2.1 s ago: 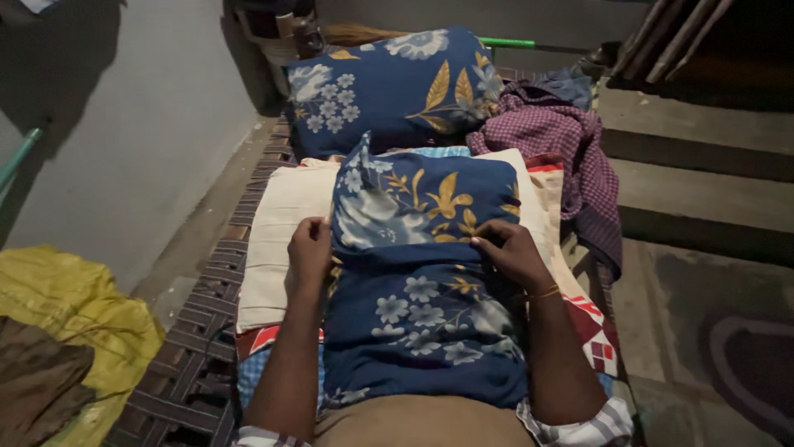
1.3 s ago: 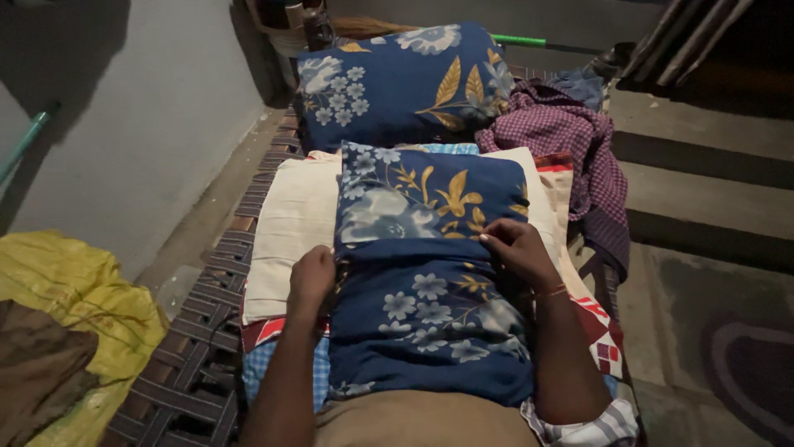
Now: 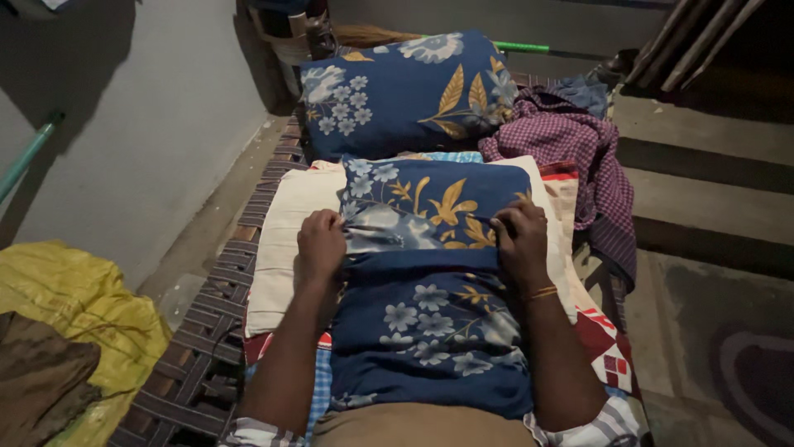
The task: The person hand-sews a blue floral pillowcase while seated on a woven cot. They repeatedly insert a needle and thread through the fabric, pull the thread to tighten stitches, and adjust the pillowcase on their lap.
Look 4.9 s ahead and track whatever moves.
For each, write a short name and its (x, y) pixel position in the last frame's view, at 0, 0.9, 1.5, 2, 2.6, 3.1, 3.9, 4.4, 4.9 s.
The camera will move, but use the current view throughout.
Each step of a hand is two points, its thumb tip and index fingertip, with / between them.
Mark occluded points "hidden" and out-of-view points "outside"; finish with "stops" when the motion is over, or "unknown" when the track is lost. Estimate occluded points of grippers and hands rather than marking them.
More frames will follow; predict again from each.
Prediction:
left hand: (341, 219)/(338, 221) (340, 168)/(339, 177) (366, 220)/(360, 219) (371, 201)/(367, 199) (349, 204)/(343, 203) (338, 211)/(344, 220) (337, 219)/(335, 224) (331, 232)/(328, 240) (332, 194)/(318, 194)
right hand: (493, 221)/(498, 219) (507, 213)/(516, 201) (523, 214)/(526, 214) (529, 214)/(532, 217) (532, 213)/(533, 213) (525, 217)/(525, 219) (419, 221)/(419, 204) (356, 230)/(356, 224) (402, 155)/(402, 147)

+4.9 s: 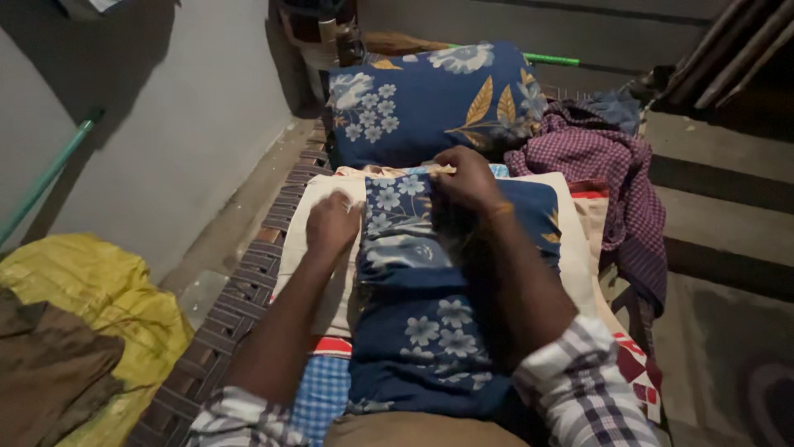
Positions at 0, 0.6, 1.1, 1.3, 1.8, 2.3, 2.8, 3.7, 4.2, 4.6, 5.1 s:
left hand: (359, 206)/(346, 204) (399, 217)/(399, 198) (421, 206)/(415, 188) (422, 202)/(418, 197) (412, 181)/(408, 173) (455, 217)/(441, 210) (419, 201)/(403, 181) (525, 194)/(508, 197) (523, 199)/(508, 200) (526, 227)/(509, 215) (504, 278)/(499, 259)
right hand: (436, 173)/(435, 165) (497, 205)/(504, 200) (506, 218)/(513, 202) (509, 214)/(512, 212) (536, 201)/(541, 190) (544, 214)/(539, 196) (523, 214)/(514, 204) (526, 240)/(531, 226) (531, 268)/(531, 262) (532, 269)/(532, 253) (525, 268)/(526, 260)

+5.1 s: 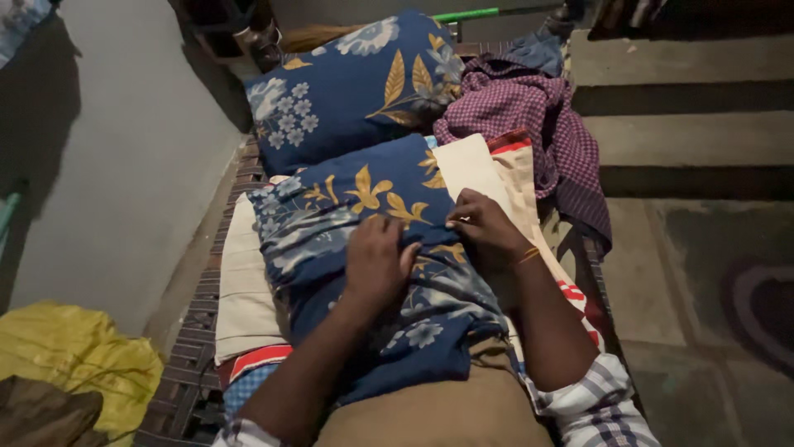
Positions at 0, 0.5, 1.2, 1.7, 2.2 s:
blue floral pillowcase: (375, 258) (369, 267) (355, 269) stops
left hand: (413, 247)/(403, 230) (361, 262)/(348, 248) (325, 294)/(321, 292) (308, 318)/(292, 305) (305, 339)/(303, 334)
right hand: (450, 228)/(450, 220) (441, 225)/(442, 213) (365, 301)/(361, 271) (369, 290)/(368, 282) (387, 316)/(379, 310)

